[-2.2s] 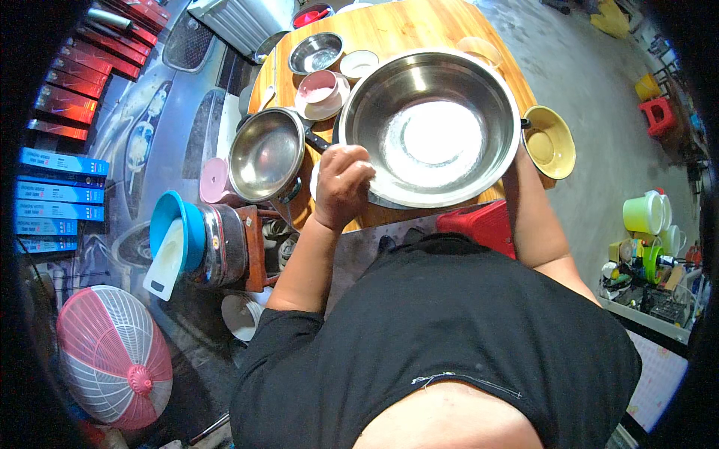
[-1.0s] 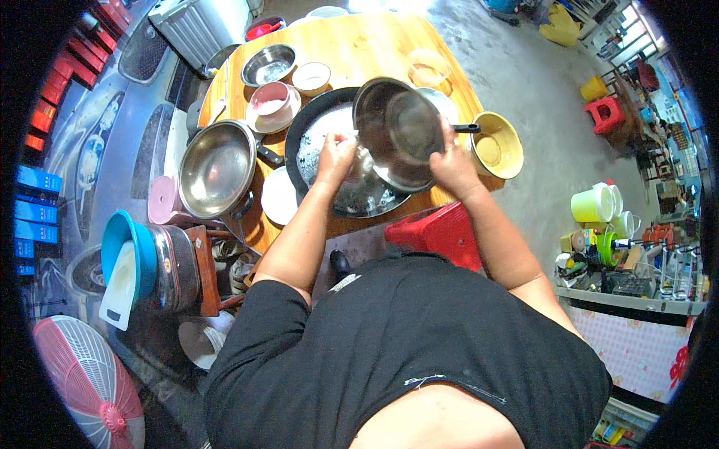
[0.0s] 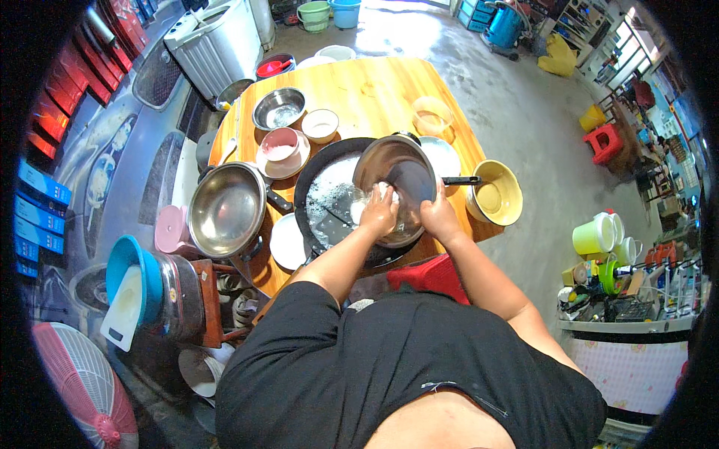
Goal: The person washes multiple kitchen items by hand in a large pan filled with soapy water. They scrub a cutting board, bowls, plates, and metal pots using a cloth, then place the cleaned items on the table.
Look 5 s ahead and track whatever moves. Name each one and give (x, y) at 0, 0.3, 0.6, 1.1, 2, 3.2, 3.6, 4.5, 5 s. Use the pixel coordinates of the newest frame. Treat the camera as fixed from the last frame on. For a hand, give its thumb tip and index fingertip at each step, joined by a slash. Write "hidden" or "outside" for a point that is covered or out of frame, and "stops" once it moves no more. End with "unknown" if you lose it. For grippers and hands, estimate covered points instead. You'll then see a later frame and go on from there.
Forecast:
large stainless steel basin: (394, 190) (396, 189) (401, 189) (397, 196) (374, 183) (410, 87) (378, 96) stops
small white bowl: (320, 125) (320, 125) (320, 125) (320, 125) (320, 125) (320, 125) (320, 125) (321, 127) (367, 180)
white dishcloth: (383, 194) (387, 216) (375, 196) hidden hidden (348, 222) (348, 222) (348, 222) (368, 223)
left hand: (394, 204)/(392, 189) (389, 217)/(379, 197) (379, 204)/(347, 173) (400, 152)/(418, 136) (341, 200)/(331, 200) (343, 232)/(336, 216) (302, 274)/(294, 264) (309, 269)/(305, 258) (363, 238)/(356, 224)
right hand: (427, 202)/(441, 172) (432, 199)/(442, 170) (441, 196)/(445, 166) (431, 178)/(419, 153) (418, 206)/(421, 175) (428, 107)/(421, 108) (406, 104)/(402, 106) (330, 124)/(332, 130) (385, 161)/(370, 155)

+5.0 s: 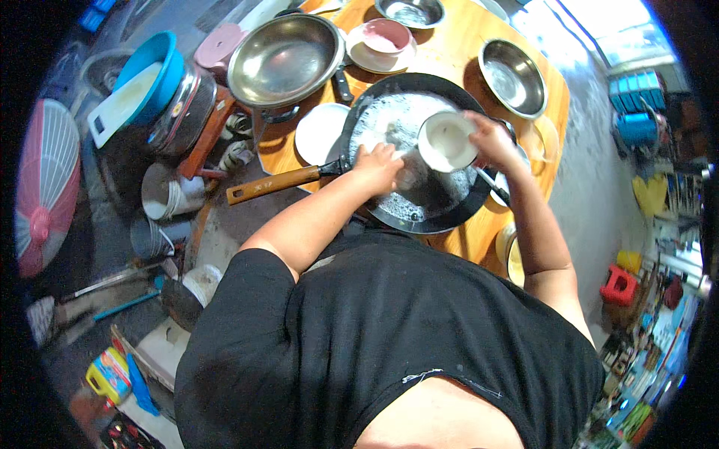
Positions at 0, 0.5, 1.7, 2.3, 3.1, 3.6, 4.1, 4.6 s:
small white bowl: (448, 141) (412, 193) (422, 161) (447, 150) (447, 133) (429, 180) (421, 182) (428, 172)
white dishcloth: (409, 173) (395, 153) hidden (397, 149) (390, 126) (406, 141) (402, 156) (368, 144)
left hand: (393, 183)/(398, 164) (401, 158)/(386, 147) (395, 180)/(397, 171) (409, 156)/(376, 118) (408, 139)/(392, 127) (399, 149)/(404, 136) (397, 161)/(402, 148) (394, 171)/(390, 150)
right hand: (472, 136)/(464, 117) (429, 197)/(436, 165) (413, 172)/(430, 152) (430, 161)/(451, 138) (427, 154)/(447, 124) (428, 167)/(429, 138) (427, 183)/(431, 153) (436, 176)/(442, 150)

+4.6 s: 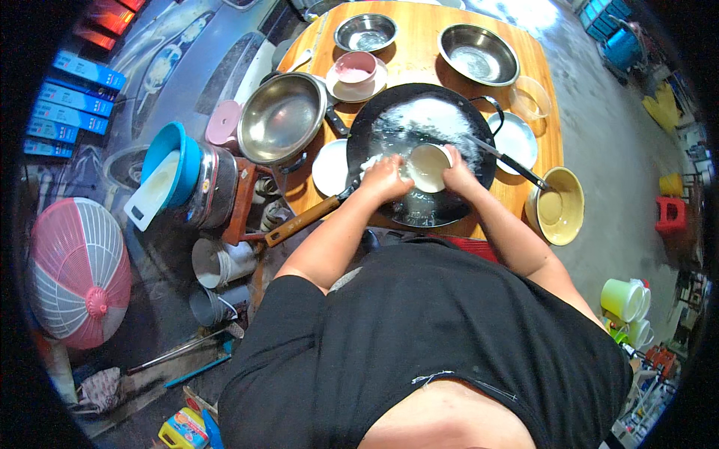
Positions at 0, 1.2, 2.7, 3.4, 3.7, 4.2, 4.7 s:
small white bowl: (428, 167) (406, 153) (422, 165) (423, 149) (422, 148) (499, 120) (520, 140)
white dishcloth: (376, 165) hidden (437, 143) (433, 165) (420, 178) stops
left hand: (406, 180)/(397, 163) (414, 167)/(417, 158) (415, 189)/(426, 173) (419, 150)/(420, 138) (416, 146)/(418, 131) (455, 176)/(480, 157) (377, 185)/(379, 159)
right hand: (445, 171)/(442, 146) (420, 146)/(420, 141) (420, 125)/(419, 127) (455, 155)/(449, 147) (419, 181)/(433, 166) (507, 138)/(501, 129) (533, 141)/(527, 128)

